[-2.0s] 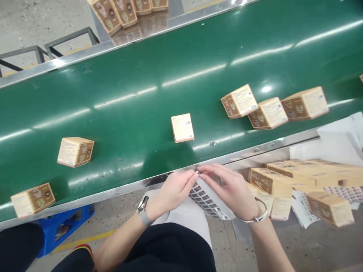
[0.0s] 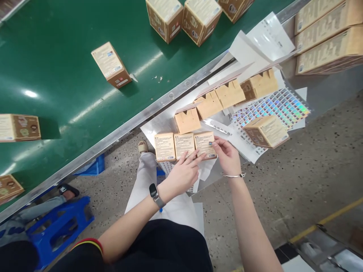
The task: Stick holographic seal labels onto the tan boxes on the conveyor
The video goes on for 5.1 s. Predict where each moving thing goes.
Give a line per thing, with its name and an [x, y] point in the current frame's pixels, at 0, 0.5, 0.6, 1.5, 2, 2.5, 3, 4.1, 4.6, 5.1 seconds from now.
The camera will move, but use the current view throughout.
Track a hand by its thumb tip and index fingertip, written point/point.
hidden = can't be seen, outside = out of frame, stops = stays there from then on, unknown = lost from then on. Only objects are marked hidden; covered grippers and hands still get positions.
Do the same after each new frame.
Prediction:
holographic label sheet: [173, 171] [172, 171] [172, 171] [58, 218] outside outside outside outside outside outside
tan printed box: [205, 144] [205, 144] [205, 144] [130, 125] [27, 101] stops
small holographic seal label: [211, 143] [211, 143] [212, 143] [110, 117] [14, 93] stops
left hand: [199, 172]/[198, 172] [199, 172]/[198, 174] [199, 172]/[198, 174] [41, 197]/[58, 187] outside outside outside outside [13, 156]/[18, 163] [15, 155]/[18, 163]
right hand: [213, 143]/[212, 145] [210, 142]/[213, 143] [217, 141]/[221, 138] [126, 140]/[124, 95] outside outside outside outside [6, 118]/[27, 122] [15, 116]/[34, 120]

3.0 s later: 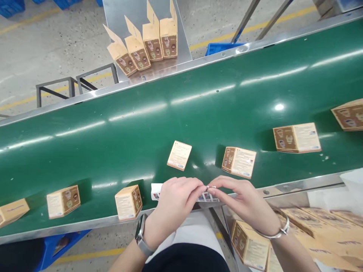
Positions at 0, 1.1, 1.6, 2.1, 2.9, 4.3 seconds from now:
holographic label sheet: [196, 194] [163, 192] [148, 196] [150, 196] [146, 215] [127, 221]
small holographic seal label: hidden [174, 182] [191, 156] [191, 155] [180, 155] hidden
left hand: [204, 186]/[204, 194] [171, 177]/[167, 184] [175, 184]/[171, 189] [175, 183]/[171, 189] [161, 201]/[158, 206] [147, 224]/[147, 231]
right hand: [209, 188]/[208, 195] [184, 186]/[178, 187] [195, 157]/[195, 159] [195, 155]/[195, 157] [160, 206]/[164, 194] [161, 190]/[166, 192]

